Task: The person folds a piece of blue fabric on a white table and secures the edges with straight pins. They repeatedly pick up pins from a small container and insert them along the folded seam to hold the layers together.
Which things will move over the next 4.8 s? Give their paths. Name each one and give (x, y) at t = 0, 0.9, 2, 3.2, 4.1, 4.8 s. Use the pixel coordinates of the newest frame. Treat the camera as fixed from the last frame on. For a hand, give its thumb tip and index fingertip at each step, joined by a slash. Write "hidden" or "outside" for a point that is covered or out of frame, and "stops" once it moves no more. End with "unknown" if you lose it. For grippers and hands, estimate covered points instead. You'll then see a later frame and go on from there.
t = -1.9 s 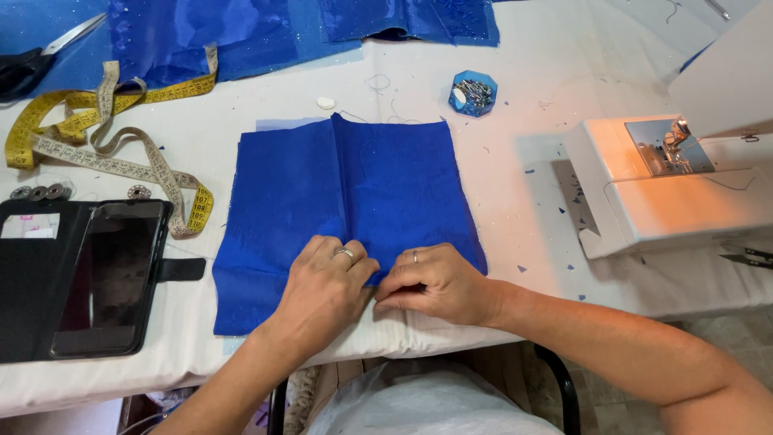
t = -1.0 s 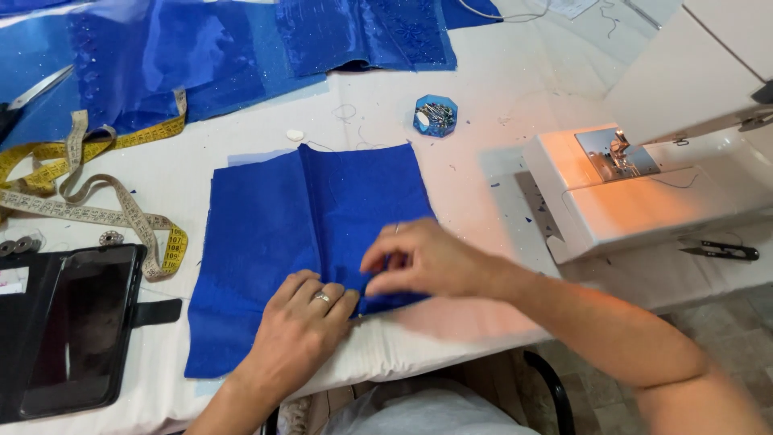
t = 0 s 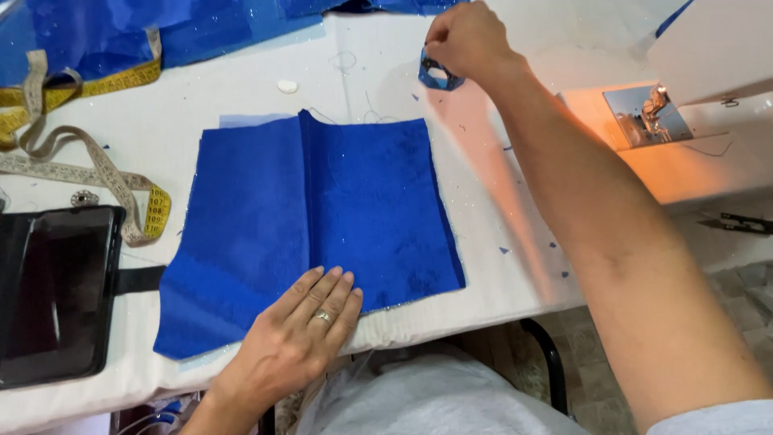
straight pin with a dark head: (425, 50) hidden (406, 279) (402, 283) (401, 284) (398, 278)
left hand: (342, 315)/(359, 293) (373, 316)/(384, 296) (372, 306)/(390, 283) (374, 307)/(391, 286) (371, 302)/(386, 280) (369, 296)/(387, 276)
right hand: (434, 47)/(429, 50) (420, 38)/(431, 58) (415, 273)/(410, 267) (408, 284)/(406, 275) (405, 292)/(404, 282) (403, 283)/(400, 275)

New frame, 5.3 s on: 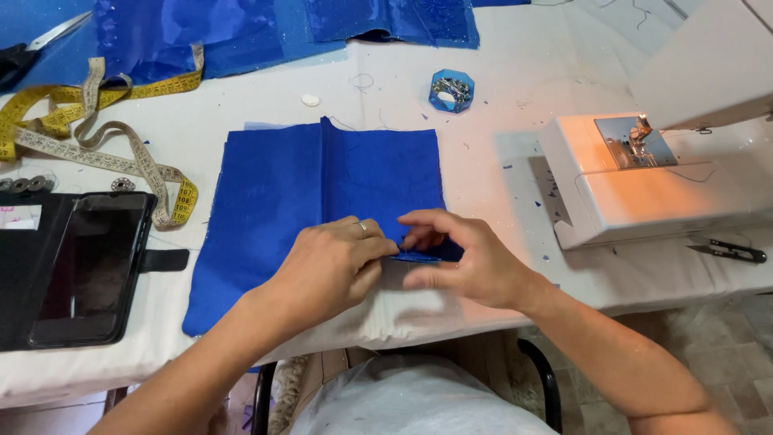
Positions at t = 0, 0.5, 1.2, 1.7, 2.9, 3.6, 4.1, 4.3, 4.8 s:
blue satin fabric piece with a center seam: (321, 215) (325, 211) (332, 201) (332, 198) stops
straight pin with a dark head: (402, 240) (395, 226) (397, 219) (398, 215) stops
left hand: (374, 254)/(388, 260) (331, 246)/(369, 235) (388, 250)/(388, 244) (390, 236)/(400, 229) stops
right hand: (404, 287)/(401, 224) (420, 230)/(410, 202) (415, 226)/(406, 207) (410, 194)/(395, 209) (392, 204)/(388, 200) (391, 203)/(391, 204) (389, 203)/(399, 213) stops

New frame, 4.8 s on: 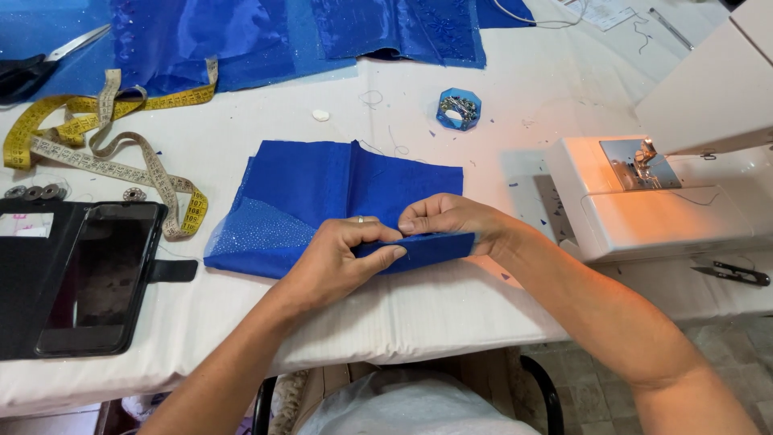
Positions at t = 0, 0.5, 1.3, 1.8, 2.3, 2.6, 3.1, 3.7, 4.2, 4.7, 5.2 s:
blue satin fabric piece with a center seam: (345, 209) (344, 210) (342, 210) (343, 210) (341, 211) (340, 209) (344, 213) (342, 217) (337, 219) (340, 220) (341, 255)
straight pin with a dark head: (401, 230) (399, 230) (396, 254) (394, 255) hidden hidden hidden (412, 229) (422, 255) (432, 282) (442, 308)
left hand: (399, 249)/(413, 243) (396, 245)/(406, 251) (397, 255)/(403, 253) (396, 252)/(402, 251) (398, 248)/(402, 248) (358, 265)/(354, 247) (335, 268)/(341, 251) (364, 255)/(358, 259) (432, 257)/(410, 245) (439, 257)/(423, 259) (359, 347)/(384, 315)
right hand: (398, 220)/(413, 230) (398, 222)/(399, 218) (403, 257)/(401, 254) (399, 255)/(399, 256) (404, 266)/(398, 219) (419, 235)/(415, 236) (420, 229)/(416, 241) (444, 235)/(434, 219) (460, 241)/(450, 218) (460, 250)/(450, 223) (478, 303)/(465, 304)

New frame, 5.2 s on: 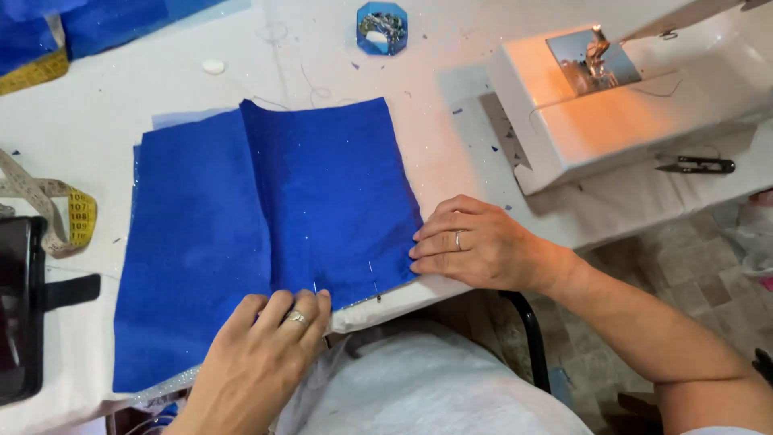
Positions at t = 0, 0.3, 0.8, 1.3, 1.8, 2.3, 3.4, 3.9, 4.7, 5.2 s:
left hand: (305, 333)/(326, 293) (394, 378)/(375, 276) (414, 368)/(414, 273) (404, 358)/(412, 273) (399, 354)/(413, 274) (400, 348)/(412, 272) (416, 334)/(412, 273) (416, 320)/(410, 268) (410, 318)/(409, 269) (322, 319)/(365, 275)
right hand: (423, 262)/(409, 266) (428, 292)/(417, 270) (431, 29)/(414, 28) (392, 40)/(406, 20) (399, 5)/(396, 19) (455, 88)/(462, 92) (434, 270)/(429, 267) (427, 270)/(422, 267) stops

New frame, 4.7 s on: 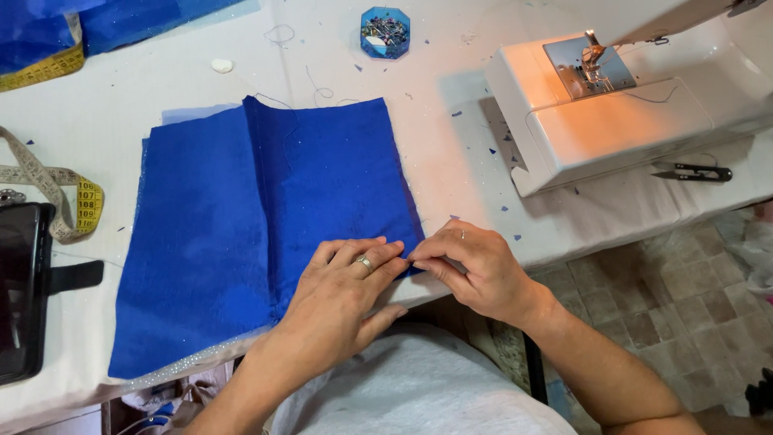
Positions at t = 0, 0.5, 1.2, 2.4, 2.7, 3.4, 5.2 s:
blue satin fabric piece with a center seam: (266, 230) (266, 230) (266, 230) (270, 232) (272, 231) (274, 231) (50, 91)
left hand: (405, 310)/(406, 262) (319, 308)/(363, 267) (400, 281)/(411, 260) (401, 249)/(405, 260) (396, 244)/(402, 261) (402, 264)/(401, 249) outside
right hand: (419, 259)/(414, 259) (421, 261)/(415, 256) (424, 258)/(417, 254) (424, 261)/(425, 261) (427, 260)/(424, 263) (410, 281)/(417, 270) unknown

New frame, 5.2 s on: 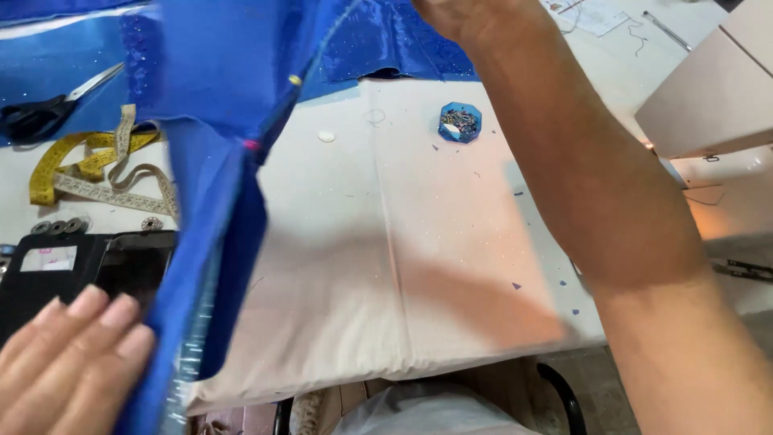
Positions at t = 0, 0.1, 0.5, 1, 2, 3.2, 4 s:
blue satin fabric piece with a center seam: (223, 151) (230, 154) (348, 213) (349, 217) (350, 225) (371, 239) (366, 243)
straight pin with a yellow head: (292, 80) (354, 129) (431, 214) stops
straight pin with a dark head: hidden (366, 59) (431, 176) stops
left hand: (175, 363)/(165, 322) (251, 358)/(269, 331) (401, 313)/(413, 305) (368, 295)/(376, 272) (311, 310)/(260, 213) (412, 310)/(413, 285) (468, 348)/(472, 321)

